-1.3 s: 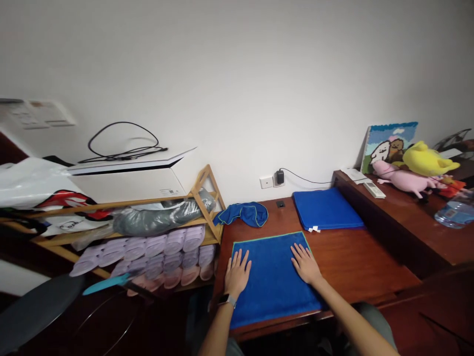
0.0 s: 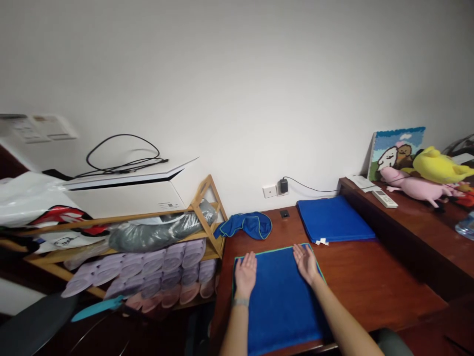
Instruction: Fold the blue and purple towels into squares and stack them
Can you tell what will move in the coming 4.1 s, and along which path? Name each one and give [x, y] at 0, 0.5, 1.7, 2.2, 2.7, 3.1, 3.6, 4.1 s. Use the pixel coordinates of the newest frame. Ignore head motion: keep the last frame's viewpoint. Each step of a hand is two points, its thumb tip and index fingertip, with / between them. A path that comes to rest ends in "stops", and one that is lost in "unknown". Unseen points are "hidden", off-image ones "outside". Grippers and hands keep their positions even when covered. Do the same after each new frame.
left hand: [242, 258]/[247, 251] [256, 269]/[261, 260] [268, 316]/[263, 296] [264, 308]/[261, 290] [254, 284]/[257, 273] [227, 286]/[232, 276] [245, 256]/[249, 250] [255, 264]/[261, 255]
right hand: [304, 244]/[297, 244] [296, 261]/[286, 258] [291, 309]/[289, 288] [301, 304]/[303, 282] [292, 275]/[286, 267] [329, 258]/[323, 254] [304, 243]/[295, 242] [298, 256]/[288, 254]

